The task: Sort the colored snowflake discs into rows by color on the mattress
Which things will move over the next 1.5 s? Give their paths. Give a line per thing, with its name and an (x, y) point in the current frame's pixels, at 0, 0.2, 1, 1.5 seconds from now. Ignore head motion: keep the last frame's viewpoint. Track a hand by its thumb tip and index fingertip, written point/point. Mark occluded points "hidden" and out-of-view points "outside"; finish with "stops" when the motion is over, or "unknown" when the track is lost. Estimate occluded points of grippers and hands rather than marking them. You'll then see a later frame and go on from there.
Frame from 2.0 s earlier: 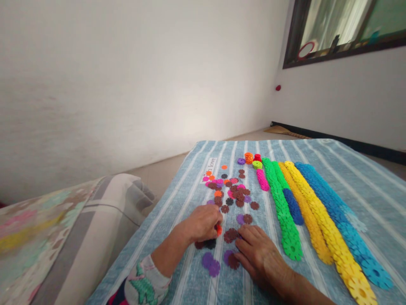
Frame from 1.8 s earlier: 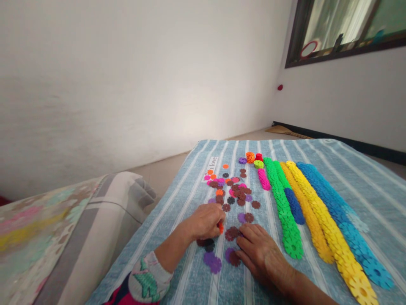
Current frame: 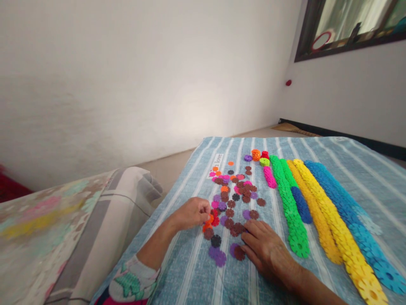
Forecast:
orange snowflake disc: (207, 228) (207, 228) (212, 224) (215, 222)

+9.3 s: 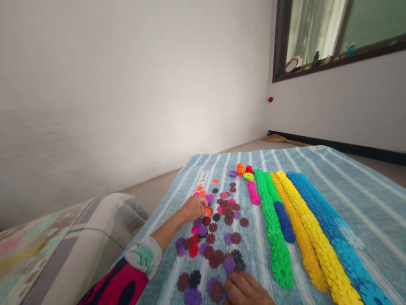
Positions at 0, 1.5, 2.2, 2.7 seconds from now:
orange snowflake disc: (208, 211) (197, 211) stops
orange snowflake disc: (208, 213) (197, 212) stops
left hand: (205, 215)/(205, 211) (192, 212)/(194, 211) (192, 217)/(193, 213) (198, 214)/(196, 216)

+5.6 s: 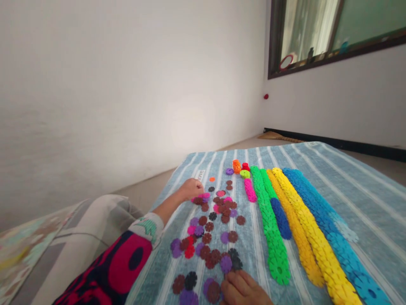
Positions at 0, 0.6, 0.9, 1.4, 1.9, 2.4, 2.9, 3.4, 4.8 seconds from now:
left hand: (203, 191)/(202, 196) (191, 196)/(193, 200) (186, 197)/(190, 199) (189, 199)/(193, 201) stops

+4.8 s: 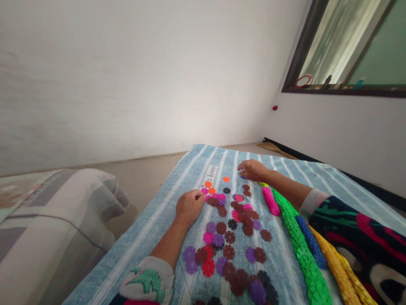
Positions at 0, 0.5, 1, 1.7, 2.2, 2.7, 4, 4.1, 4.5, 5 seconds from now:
right hand: (239, 174)/(239, 171) (224, 183)/(223, 179) (221, 183)/(222, 180) (204, 187)/(206, 183) (211, 193)/(213, 189) (205, 190)/(207, 185) (253, 164)/(255, 162) (253, 164)/(255, 162) (252, 163)/(254, 162) (246, 167)/(246, 164)

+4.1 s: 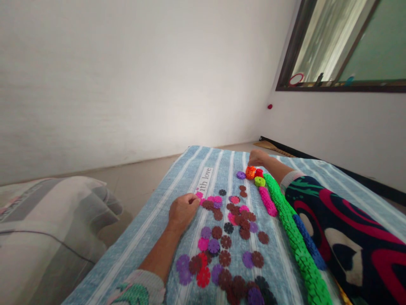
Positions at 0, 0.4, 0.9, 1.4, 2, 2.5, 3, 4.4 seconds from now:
right hand: (249, 164)/(251, 163) (248, 164)/(250, 162) (242, 168)/(242, 165) (240, 174)/(239, 170) (240, 173)/(239, 169) (240, 169)/(240, 166) (242, 164)/(242, 164) outside

